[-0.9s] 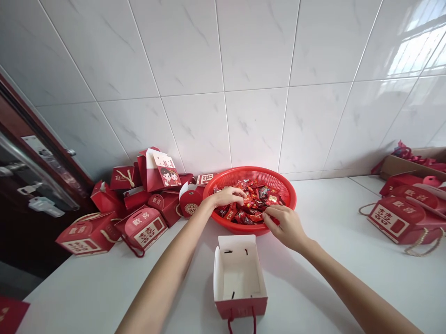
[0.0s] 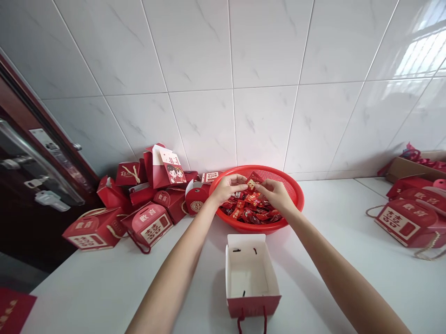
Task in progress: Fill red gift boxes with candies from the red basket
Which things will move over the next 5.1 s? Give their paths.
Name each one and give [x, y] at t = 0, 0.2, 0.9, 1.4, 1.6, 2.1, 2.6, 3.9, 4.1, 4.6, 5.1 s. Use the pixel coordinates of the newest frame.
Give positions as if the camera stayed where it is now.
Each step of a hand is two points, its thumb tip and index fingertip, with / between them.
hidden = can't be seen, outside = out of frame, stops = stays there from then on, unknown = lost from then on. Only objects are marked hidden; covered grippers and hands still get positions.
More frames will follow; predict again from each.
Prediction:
red candy with gold label: [252, 184] [252, 185] [262, 187] [262, 186] [263, 187] [262, 186] [264, 185] [272, 179] [271, 179] [269, 181] [264, 181]
dark red candy with white label: hidden hidden hidden hidden hidden [241, 187] [234, 189] [235, 175] [236, 177] [245, 189] [248, 195]
left hand: [251, 187]/[247, 183] [253, 191]/[249, 186] [238, 197]/[234, 199] [239, 194]/[235, 201] [239, 194]/[234, 199] [248, 195]/[246, 189] [236, 184]/[238, 186] [238, 176]/[232, 179] [233, 176]/[237, 179] [242, 190]/[246, 182] [245, 196]/[250, 186]
right hand: [251, 184]/[257, 192] [255, 184]/[261, 188] [264, 181]/[267, 181] [266, 183]/[266, 181] [266, 184]/[266, 181] [266, 184]/[266, 181] [267, 183]/[267, 180] [276, 180]/[278, 176] [276, 180]/[278, 176] [273, 181]/[275, 177] [267, 182]/[270, 177]

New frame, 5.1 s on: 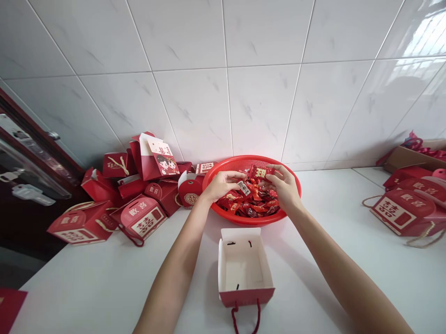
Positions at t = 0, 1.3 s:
left hand: [241, 188]/[246, 177] [246, 180]/[245, 178]
right hand: [264, 174]/[267, 168] [253, 177]/[258, 178]

